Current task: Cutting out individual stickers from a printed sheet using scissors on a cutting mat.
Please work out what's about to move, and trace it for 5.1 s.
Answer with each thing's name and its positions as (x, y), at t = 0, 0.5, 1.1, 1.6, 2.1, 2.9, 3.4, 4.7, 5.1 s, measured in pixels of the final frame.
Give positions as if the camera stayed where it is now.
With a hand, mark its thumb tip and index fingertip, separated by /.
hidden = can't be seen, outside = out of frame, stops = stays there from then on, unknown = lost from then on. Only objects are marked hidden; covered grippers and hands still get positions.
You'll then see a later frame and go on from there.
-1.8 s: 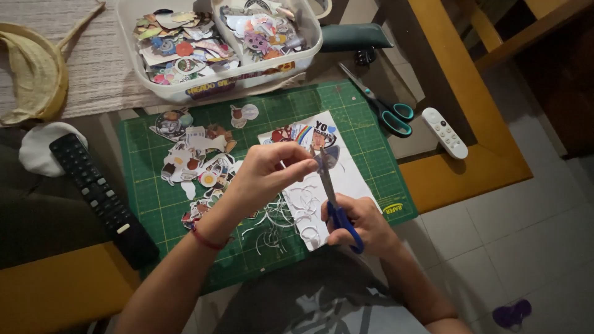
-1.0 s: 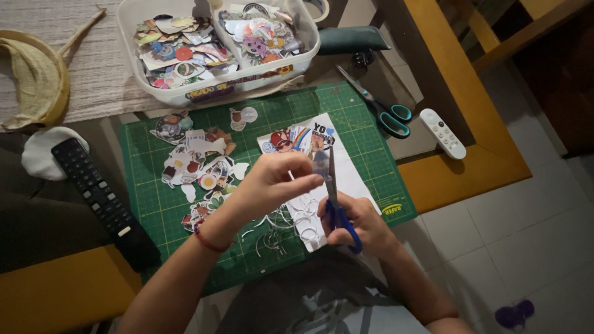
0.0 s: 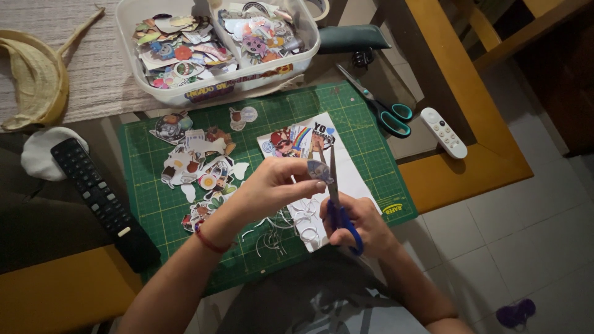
left hand: (323, 186)/(321, 190) (319, 176)/(318, 183) (320, 179)/(316, 184) (317, 177)/(313, 184) (317, 175)/(314, 183) (318, 172)/(316, 183) (317, 173)/(316, 183) (318, 178)/(311, 190) (318, 179)/(313, 190)

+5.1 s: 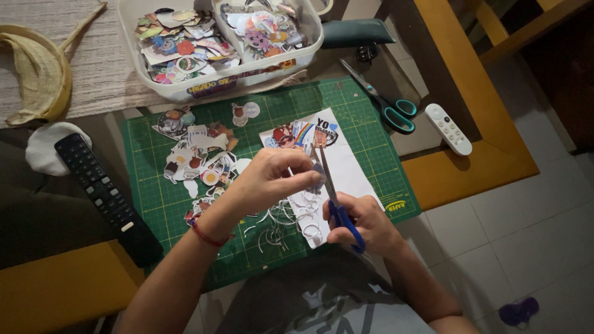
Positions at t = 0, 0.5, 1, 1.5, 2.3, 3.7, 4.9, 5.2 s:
blue-handled scissors: (334, 199) (334, 201) (335, 200) (335, 199) (337, 199) (350, 221) (353, 207) (349, 220)
round blue-gray sticker: (316, 175) (316, 180) (316, 180) (319, 180) (317, 176) (296, 148) (297, 152) (298, 153)
left hand: (321, 175)/(315, 186) (321, 182)/(312, 192) (318, 181)/(310, 190) (318, 174)/(320, 182) (315, 175)/(315, 180) (297, 144)/(299, 150) (311, 185)/(327, 149) (315, 196)/(315, 192)
right hand: (323, 240)/(325, 222) (323, 245)/(325, 224) (325, 243)/(330, 224) (325, 242)/(325, 220) (327, 242)/(330, 222) (351, 260)/(351, 239) (361, 246)/(343, 232) (358, 253)/(346, 242)

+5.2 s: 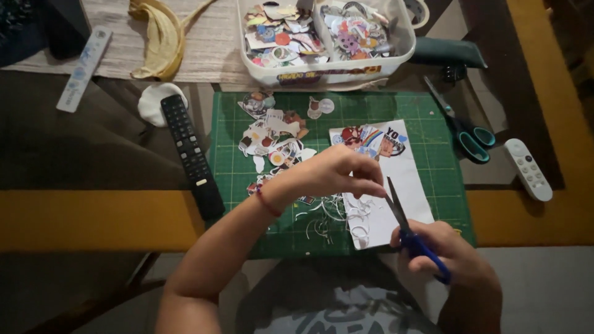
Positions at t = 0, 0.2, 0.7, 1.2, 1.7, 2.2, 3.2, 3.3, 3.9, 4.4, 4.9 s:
blue-handled scissors: (407, 230) (414, 223) (418, 198) (417, 197) (417, 198) (417, 199) (434, 188) (440, 180) (477, 190) (473, 189) (454, 186)
elongated gray patterned sticker: hidden hidden hidden hidden hidden (303, 114) (367, 161) (375, 167) (400, 186) stops
left hand: (380, 197)/(380, 194) (361, 157)/(366, 156) (277, 132)/(276, 123) (285, 122)/(282, 122) (293, 123)/(290, 119) (297, 119)/(300, 106) (353, 156)/(361, 141) (370, 176)/(382, 153) (382, 159)/(390, 171) (383, 167)/(384, 184) (388, 187)/(389, 189)
right hand: (412, 264)/(396, 252) (425, 266)/(405, 256) (414, 231)/(392, 215) (411, 229)/(390, 213) (410, 231)/(390, 214) (411, 229)/(392, 213) (404, 217)/(397, 186) (398, 204)/(404, 174) (424, 182)/(447, 177) (421, 181)/(441, 175) (408, 180)/(425, 174)

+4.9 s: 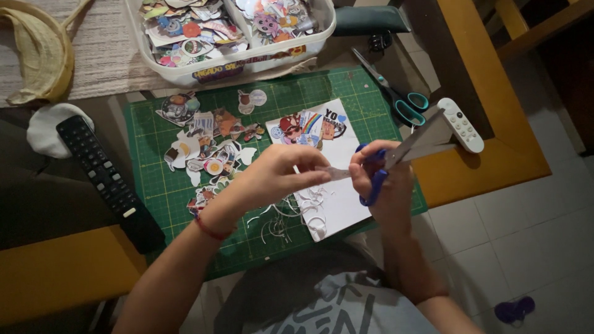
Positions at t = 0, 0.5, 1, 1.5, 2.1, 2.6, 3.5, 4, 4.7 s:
blue-handled scissors: (392, 159) (368, 141) (317, 177) (324, 172) (326, 169) (327, 169) (327, 169) (326, 171) (328, 174)
elongated gray patterned sticker: (337, 173) (324, 172) (297, 127) (304, 129) (305, 134) (305, 140) (303, 139) (301, 137) (301, 135)
left hand: (329, 174)/(331, 175) (328, 173)/(332, 181) (298, 126)/(300, 159) (312, 135)/(307, 164) (315, 139)/(312, 163) (318, 146)/(321, 165) (317, 141)/(323, 160) (313, 142)/(316, 162) (309, 140)/(309, 158)
right hand: (348, 161)/(363, 152) (325, 153)/(339, 136) (303, 214)/(302, 198) (308, 213)/(302, 189) (310, 212)/(303, 185) (306, 211)/(300, 181) (306, 208)/(306, 190) (306, 207)/(312, 194) (309, 208)/(313, 196)

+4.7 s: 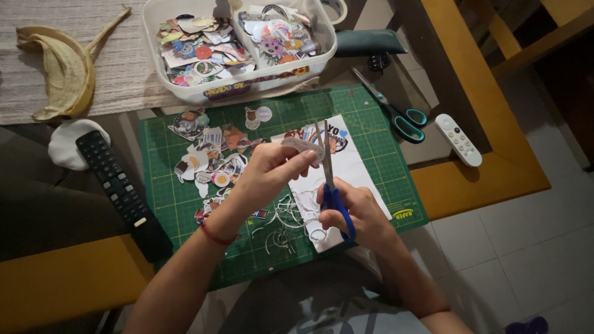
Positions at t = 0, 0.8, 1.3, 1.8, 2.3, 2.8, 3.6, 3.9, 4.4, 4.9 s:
blue-handled scissors: (330, 186) (335, 206) (332, 208) (333, 207) (334, 207) stops
elongated gray patterned sticker: (304, 148) (313, 168) (311, 172) (311, 171) (312, 172) (319, 180) (319, 181) (318, 182) (317, 183) (324, 187)
left hand: (312, 153)/(313, 170) (315, 183)/(305, 194) (316, 186)/(304, 199) (313, 185)/(303, 196) (314, 179)/(304, 194) (318, 175)/(315, 190) (312, 169)/(312, 185) (314, 172)/(314, 185) (311, 174)/(313, 187) (319, 176)/(319, 190)
right hand: (312, 218)/(316, 207) (329, 249)/(324, 228) (326, 249)/(325, 230) (325, 248)/(327, 232) (324, 241)/(329, 231) (322, 242)/(323, 226) stops

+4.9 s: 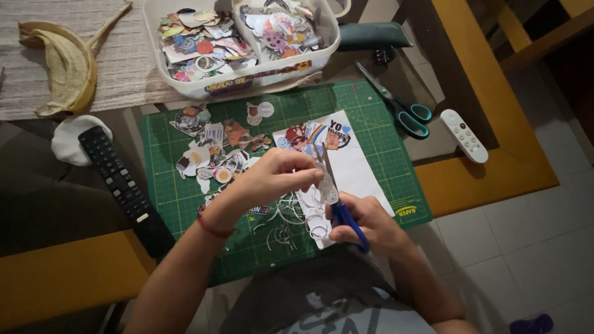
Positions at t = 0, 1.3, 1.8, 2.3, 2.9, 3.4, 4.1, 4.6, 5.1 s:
blue-handled scissors: (338, 199) (341, 202) (356, 186) (363, 161) (376, 112) (385, 114) (506, 166) (456, 178) (451, 177)
elongated gray patterned sticker: (326, 184) (325, 186) (326, 162) (330, 165) (347, 129) (337, 136) stops
left hand: (321, 173)/(321, 187) (319, 176)/(317, 190) (315, 154)/(309, 176) (319, 157)/(317, 176) (289, 131)/(299, 123) (256, 155)/(247, 151) (243, 155)/(239, 162) (253, 165)/(255, 145) (246, 154)/(248, 156)
right hand: (325, 236)/(329, 223) (330, 239)/(336, 225) (341, 218)/(336, 207) (344, 181)/(341, 183) (361, 137)/(364, 138) (363, 134)/(366, 130) (463, 181)/(456, 167) (423, 193)/(419, 179) (416, 196)/(412, 181)

